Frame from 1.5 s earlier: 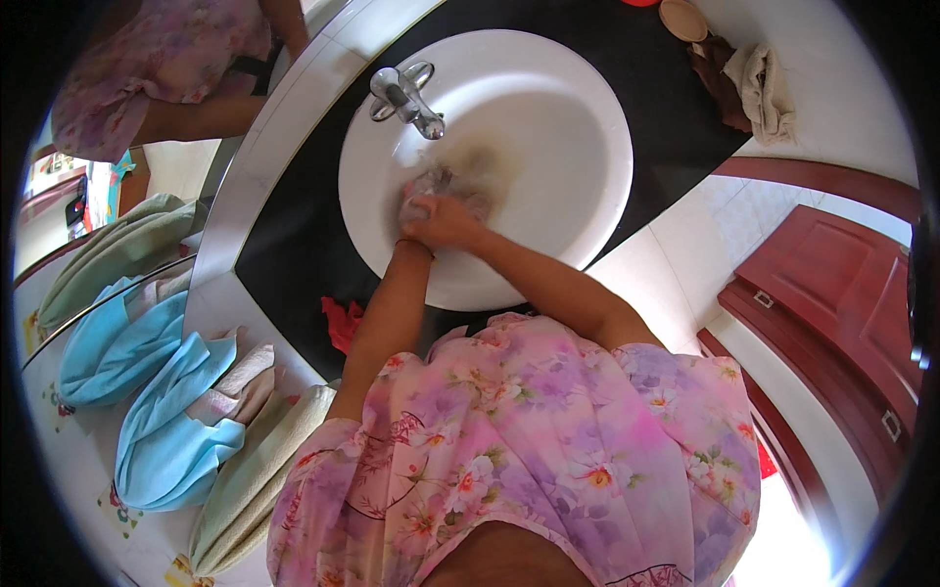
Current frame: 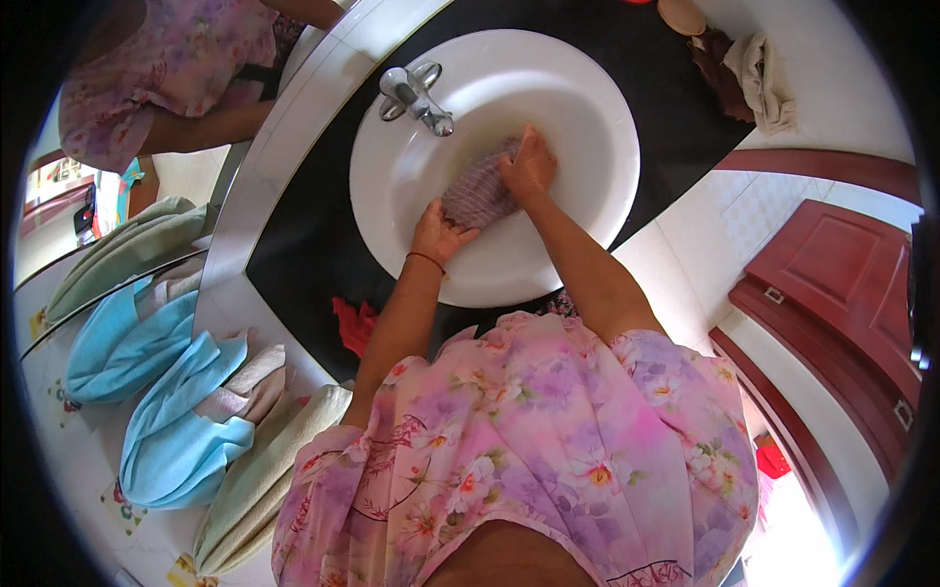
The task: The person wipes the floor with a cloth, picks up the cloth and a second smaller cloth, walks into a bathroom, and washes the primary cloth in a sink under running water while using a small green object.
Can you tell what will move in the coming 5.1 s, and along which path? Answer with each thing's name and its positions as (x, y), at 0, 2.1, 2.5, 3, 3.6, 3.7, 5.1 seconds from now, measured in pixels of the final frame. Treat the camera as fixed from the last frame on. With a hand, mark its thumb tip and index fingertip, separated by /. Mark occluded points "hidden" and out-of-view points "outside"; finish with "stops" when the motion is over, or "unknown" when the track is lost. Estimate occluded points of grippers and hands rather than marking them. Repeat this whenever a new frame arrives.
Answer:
purple striped cloth: (482, 191) (461, 180) (482, 172) (467, 173) (481, 153) (492, 148) (462, 177)
left hand: (440, 194)/(461, 194) (439, 152)/(451, 158) (464, 199)/(435, 176) (448, 165)/(449, 160) (439, 143)/(450, 129) (457, 159)/(467, 149) (438, 171)/(459, 166)
right hand: (500, 151)/(525, 127) (568, 223)/(567, 221) (553, 226)/(557, 226) (550, 225)/(557, 224) (533, 160)/(513, 164) (529, 145)/(517, 145) (437, 202)/(447, 193)

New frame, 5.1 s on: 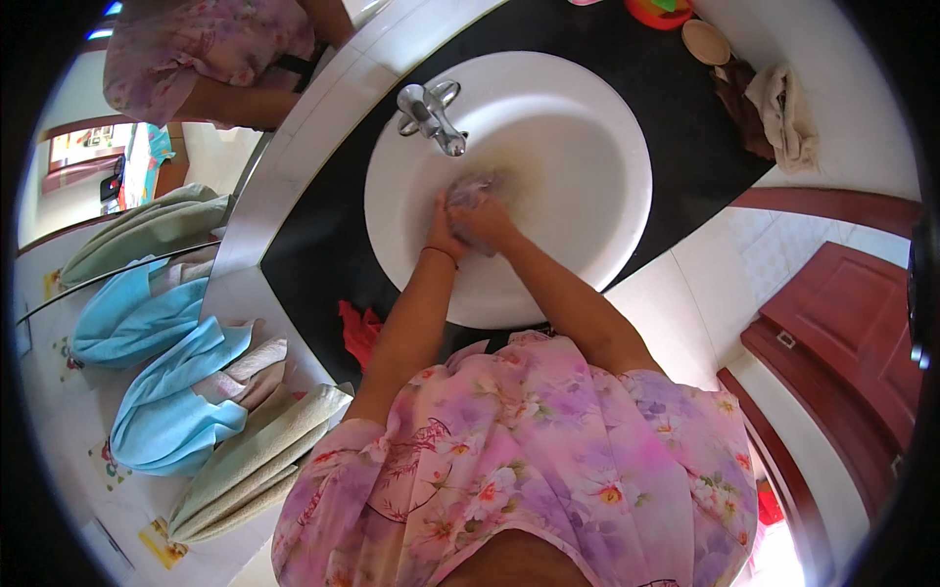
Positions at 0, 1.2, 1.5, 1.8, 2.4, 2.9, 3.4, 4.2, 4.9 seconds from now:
purple striped cloth: (476, 197) (485, 196) (496, 219) (463, 223) (488, 212) (457, 203) (491, 211) (488, 216) (487, 235)
left hand: (453, 189)/(475, 185) (491, 223)/(492, 198) (466, 207)/(484, 206) (436, 208)/(462, 199) (448, 211)/(465, 205) (457, 198)/(474, 192) (462, 209)/(480, 204) (449, 212)/(462, 211) (475, 203)/(489, 203)
right hand: (449, 220)/(460, 212) (443, 218)/(459, 205) (514, 168)/(529, 156) (433, 239)/(442, 231) (524, 160)/(539, 156) (434, 235)/(440, 226) (509, 184)/(517, 170) (520, 167)/(541, 155) (476, 210)/(489, 207)

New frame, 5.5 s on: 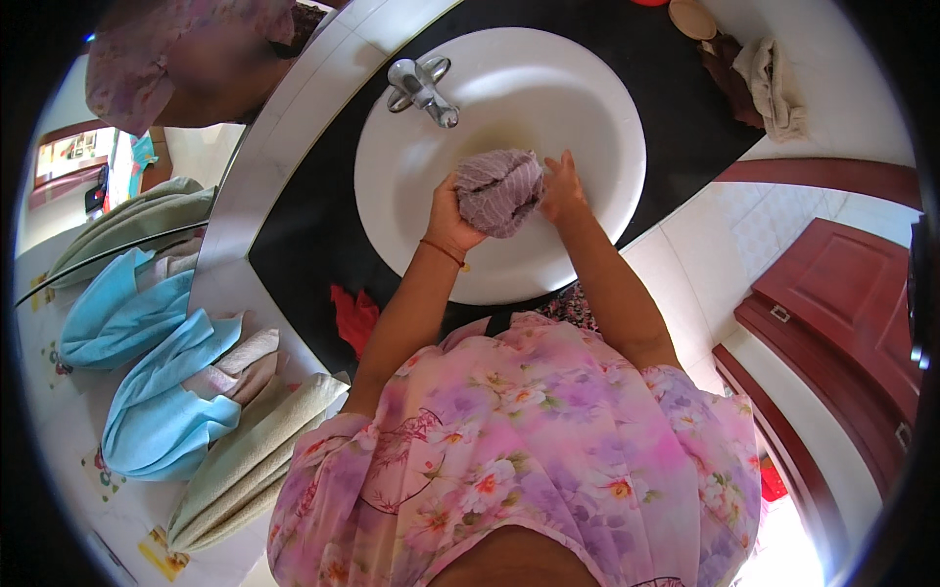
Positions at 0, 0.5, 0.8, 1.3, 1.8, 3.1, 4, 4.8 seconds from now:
purple striped cloth: (498, 191) (514, 183) (525, 166) (516, 131) (516, 119) (526, 148) (540, 169) (570, 182)
left hand: (467, 161)/(503, 152) (488, 175)/(507, 174) (507, 179)/(501, 159) (515, 172)/(516, 153) (498, 136)/(482, 119) (572, 210)/(554, 191) (542, 175)/(525, 161) (505, 198)/(497, 189)
right hand: (566, 150)/(539, 156) (536, 142)/(514, 141) (515, 151)/(508, 149) (501, 111)/(490, 118) (514, 59)/(484, 75) (553, 122)/(533, 116) (557, 147)/(520, 153) (567, 189)/(571, 159)

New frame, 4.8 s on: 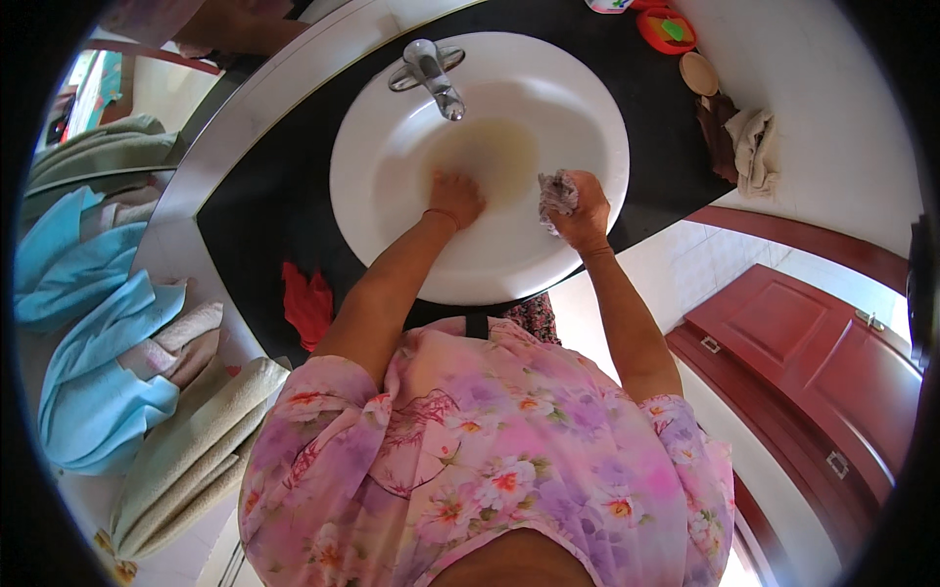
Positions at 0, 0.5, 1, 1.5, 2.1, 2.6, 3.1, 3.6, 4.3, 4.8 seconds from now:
purple striped cloth: (557, 198) (557, 199) (554, 197) (555, 194) (553, 193) (555, 191) (555, 192) (527, 166) (452, 144) (458, 142)
left hand: (479, 199)/(470, 188) (481, 179)/(475, 175) (471, 162)/(470, 163) (441, 174)/(434, 175) (436, 83)/(431, 53) (435, 73)/(429, 48) (434, 66)/(427, 48) (439, 73)/(428, 48) (428, 86)/(426, 59) (436, 83)/(439, 54)
right hand: (552, 204)/(565, 178) (551, 206)/(568, 181) (548, 208)/(565, 179) (552, 202)/(565, 176) (552, 199)/(566, 175) (552, 200)/(566, 174) (552, 200)/(566, 173) (522, 153)/(538, 152) (467, 111)/(453, 126) (469, 116)/(469, 135)

